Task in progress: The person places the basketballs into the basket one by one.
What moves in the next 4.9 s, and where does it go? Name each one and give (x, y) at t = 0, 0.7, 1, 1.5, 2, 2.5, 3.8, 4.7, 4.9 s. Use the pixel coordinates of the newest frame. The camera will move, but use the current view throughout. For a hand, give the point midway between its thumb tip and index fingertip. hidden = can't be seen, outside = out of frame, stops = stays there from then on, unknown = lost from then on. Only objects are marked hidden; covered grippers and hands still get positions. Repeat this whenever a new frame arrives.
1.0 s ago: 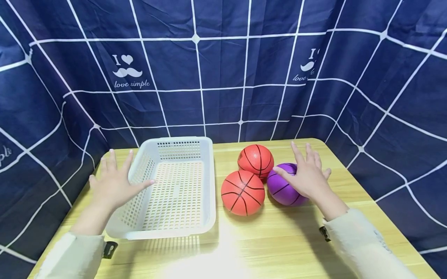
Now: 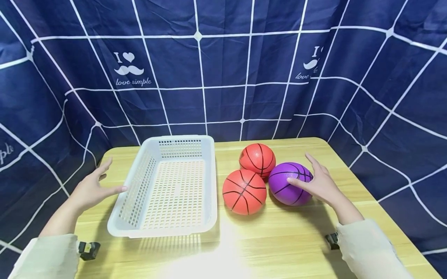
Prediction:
purple basketball: (291, 184) (290, 184) (291, 184) (293, 184) (296, 173) (289, 150) (205, 138) (171, 148) (168, 150)
left hand: (123, 173) (125, 185) (127, 188) stops
right hand: (306, 166) (308, 173) (308, 175) (310, 174) (313, 163) (308, 139) (215, 125) (179, 137) (175, 139)

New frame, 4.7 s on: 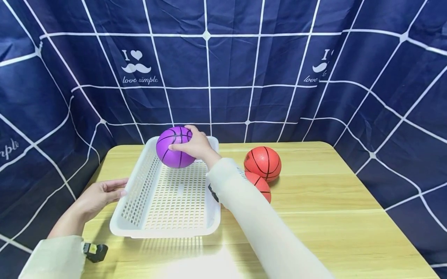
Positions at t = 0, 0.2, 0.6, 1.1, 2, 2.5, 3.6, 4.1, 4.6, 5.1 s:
purple basketball: (176, 147) (173, 149) (169, 153) (170, 160) (169, 159) (172, 158) (175, 159) stops
right hand: (184, 136) (180, 138) (176, 143) (176, 150) (178, 151) (181, 149) (200, 126) (215, 128) (234, 144) (257, 163)

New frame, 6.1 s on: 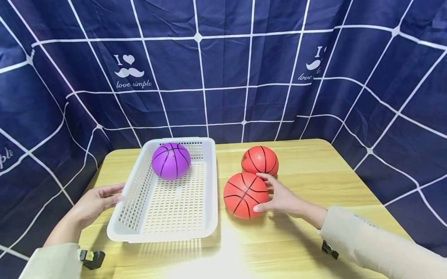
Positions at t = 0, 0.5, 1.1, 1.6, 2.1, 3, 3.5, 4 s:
orange basketball: (246, 195) (246, 196) (249, 182) (235, 166) (203, 171) (160, 195) (155, 204) (147, 208)
right hand: (263, 192) (261, 193) (268, 178) (254, 162) (220, 165) (173, 187) (165, 196) (156, 200)

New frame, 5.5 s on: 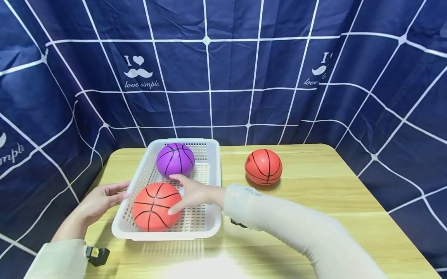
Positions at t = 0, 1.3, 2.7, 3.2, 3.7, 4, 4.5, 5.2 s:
orange basketball: (263, 167) (263, 167) (264, 166) (263, 166) (261, 156) (252, 146) (227, 146) (200, 166)
right hand: (174, 194) (247, 141) (282, 161) (278, 163) (276, 152) (267, 142) (242, 141) (212, 157)

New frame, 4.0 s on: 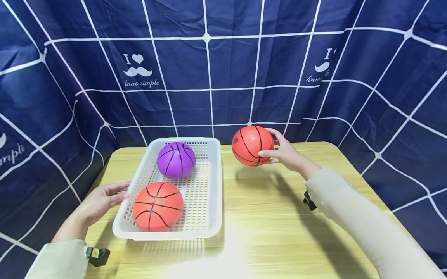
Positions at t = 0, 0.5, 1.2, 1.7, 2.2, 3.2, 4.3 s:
orange basketball: (253, 146) (227, 146) (200, 166) (197, 174) (196, 176) (195, 181) (195, 181)
right hand: (269, 141) (243, 140) (212, 157) (205, 165) (203, 167) (209, 175) (206, 168)

